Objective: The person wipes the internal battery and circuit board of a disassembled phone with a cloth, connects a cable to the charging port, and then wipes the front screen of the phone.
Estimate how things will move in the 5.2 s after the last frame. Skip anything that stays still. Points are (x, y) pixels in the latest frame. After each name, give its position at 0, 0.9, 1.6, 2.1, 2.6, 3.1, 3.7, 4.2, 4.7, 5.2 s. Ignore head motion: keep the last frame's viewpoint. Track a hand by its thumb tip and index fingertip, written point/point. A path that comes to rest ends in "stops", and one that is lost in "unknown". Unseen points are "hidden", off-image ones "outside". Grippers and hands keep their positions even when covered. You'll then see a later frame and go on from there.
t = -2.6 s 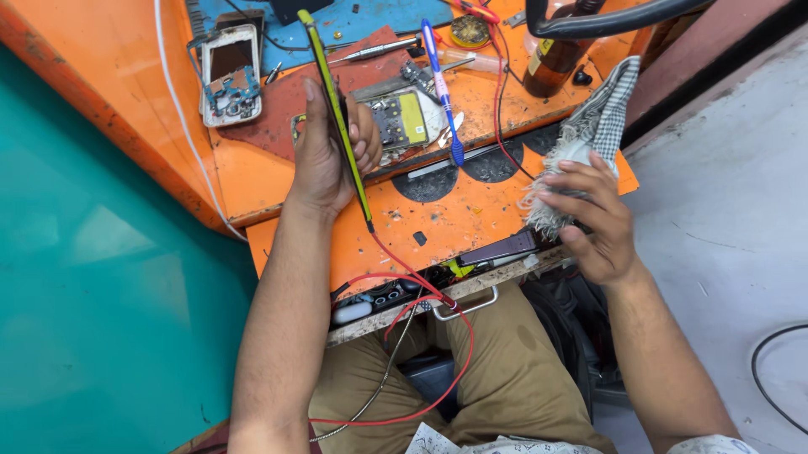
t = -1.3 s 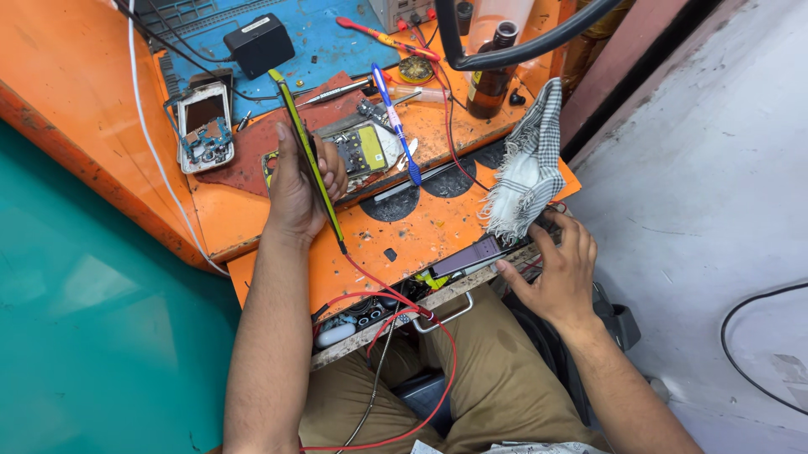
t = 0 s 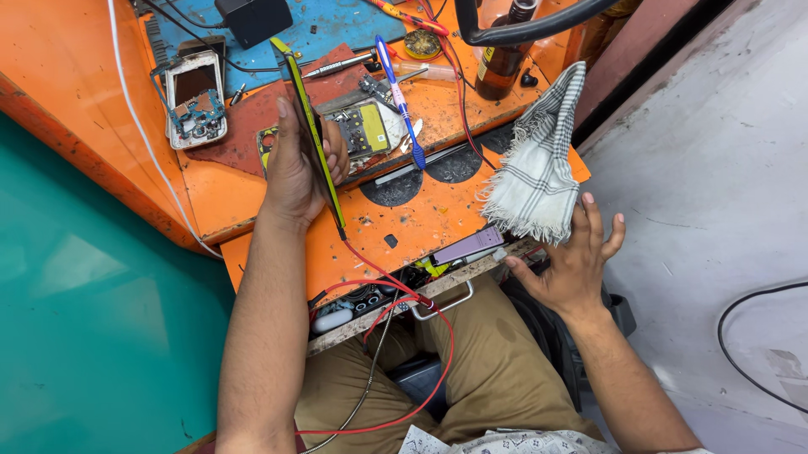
black smartphone with yellow-green edge: (312, 139) (318, 125) (296, 102) (297, 99) (297, 103) (296, 104) (296, 109) (297, 112) (306, 120) (298, 119)
red charging cable: (394, 281) (388, 277) (396, 258) (390, 247) (395, 251) (392, 252) (391, 255) (365, 256) (364, 265) (361, 261)
left hand: (275, 102)/(314, 151) (284, 92)/(331, 132) (235, 94)/(293, 66) (238, 89)/(304, 60) (239, 92)/(299, 63) (240, 93)/(301, 65) (232, 99)/(289, 65) (236, 90)/(306, 83) (236, 93)/(310, 74) (223, 90)/(306, 66)
right hand: (504, 258)/(530, 221) (516, 238)/(528, 219) (315, 73)/(311, 55) (321, 71)/(319, 55) (320, 75)/(317, 61) (317, 76)/(321, 64) (313, 187)/(252, 101) (319, 136)/(260, 38) (316, 146)/(254, 41) (312, 122)/(262, 20)

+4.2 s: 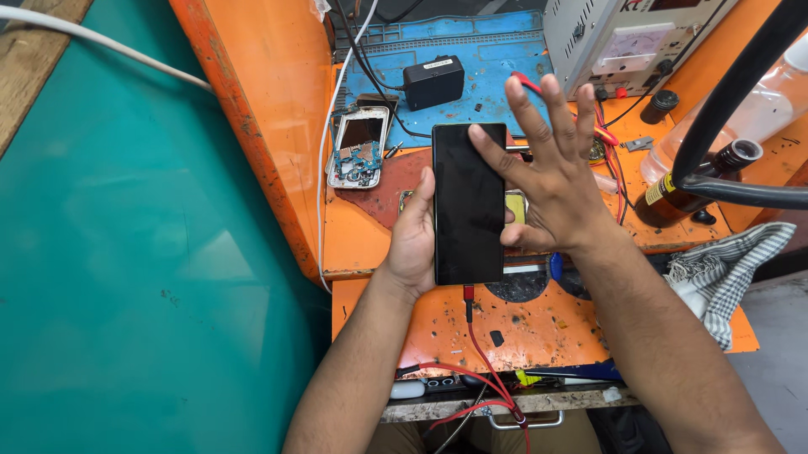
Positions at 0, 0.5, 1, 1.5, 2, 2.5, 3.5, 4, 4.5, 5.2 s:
black smartphone with yellow-green edge: (468, 204) (470, 209) (464, 208) (474, 214) (483, 228) (496, 241) (496, 242) (487, 235) (490, 245) (482, 230)
frayed grey-and-white checked cloth: (720, 275) (720, 275) (720, 275) (720, 275) (710, 302) (548, 264) (558, 220) (563, 209) (557, 191) (553, 212)
red charging cable: (494, 373) (483, 377) (484, 374) (498, 397) (493, 412) (475, 406) (483, 406) stops
blue-and-white toothbrush: (556, 204) (556, 204) (556, 204) (556, 204) (556, 204) (556, 204) (602, 266) (616, 289) stops
left hand: (419, 169)/(489, 181) (415, 168)/(489, 169) (406, 165)/(489, 162) (429, 170)/(511, 178) (422, 180)/(519, 192) (442, 186)/(518, 214) (418, 186)/(513, 209) (421, 189)/(513, 203) (431, 193)/(512, 205) (421, 192)/(497, 193)
right hand: (497, 246)/(467, 137) (489, 254)/(459, 137) (499, 235)/(476, 123) (493, 380)/(488, 320) (656, 352)/(675, 332) (483, 310)/(509, 294) (473, 276)/(462, 260) (494, 236)/(484, 224) (494, 203)/(483, 189) (506, 237)/(504, 221)

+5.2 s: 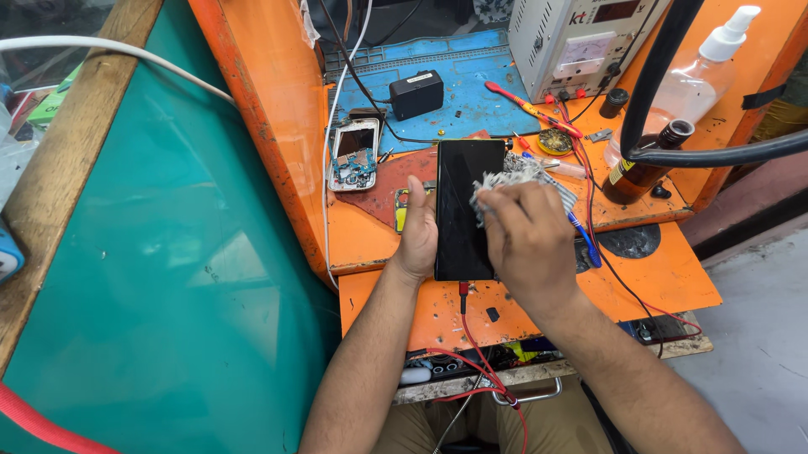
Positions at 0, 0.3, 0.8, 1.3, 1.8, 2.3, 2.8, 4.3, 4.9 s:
black smartphone with yellow-green edge: (470, 209) (470, 208) (471, 213) (469, 210) (474, 213) (474, 209) (473, 214) (471, 227) (475, 215)
frayed grey-and-white checked cloth: (528, 189) (525, 204) (522, 165) (524, 185) (523, 182) (525, 183) (505, 150) (512, 162) (521, 199)
left hand: (414, 179)/(480, 177) (398, 178)/(474, 173) (413, 182)/(483, 177) (415, 181)/(469, 173) (413, 184)/(476, 179) (418, 182)/(476, 177) (426, 186)/(494, 191) (425, 187)/(492, 187) (411, 185)/(477, 182)
right hand: (490, 207)/(488, 192) (472, 243)/(464, 231) (467, 174)/(465, 162) (483, 220)/(479, 208) (468, 207)/(460, 195) (474, 220)/(469, 209) (487, 170)/(481, 157) (464, 190)/(463, 176) (457, 263)/(449, 250)

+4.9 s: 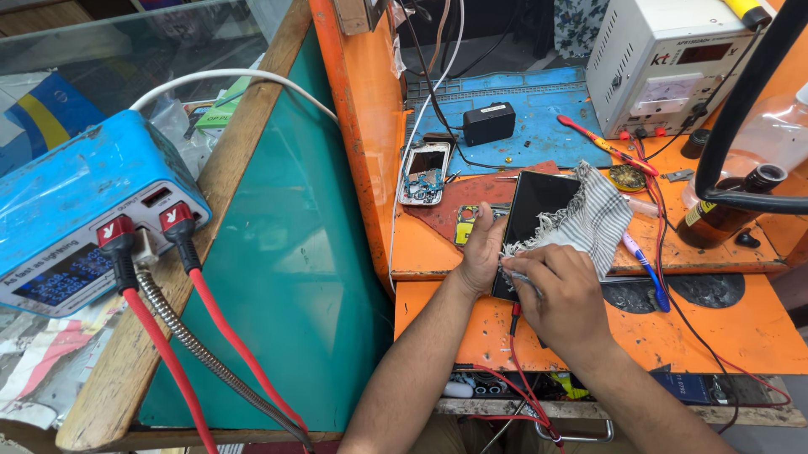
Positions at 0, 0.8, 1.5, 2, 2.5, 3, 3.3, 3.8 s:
black smartphone with yellow-green edge: (535, 237) (537, 237) (539, 241) (526, 222) (539, 236) stops
frayed grey-and-white checked cloth: (583, 224) (586, 217) (583, 196) (604, 225) stops
red charging cable: (525, 381) (529, 383) (535, 386) (535, 359) (540, 377) (538, 379) (538, 378) (543, 385)
left hand: (477, 204)/(539, 207) (486, 204)/(541, 208) (488, 210)/(555, 220) (491, 201)/(550, 204) (505, 215)/(559, 221) (510, 218)/(563, 222) stops
right hand: (516, 278)/(509, 264) (526, 248)/(523, 237) (545, 203)/(545, 192) (623, 339)/(628, 319) (566, 413)/(589, 373) (569, 410)/(600, 371) (603, 402)/(637, 376) (586, 422)/(615, 395)

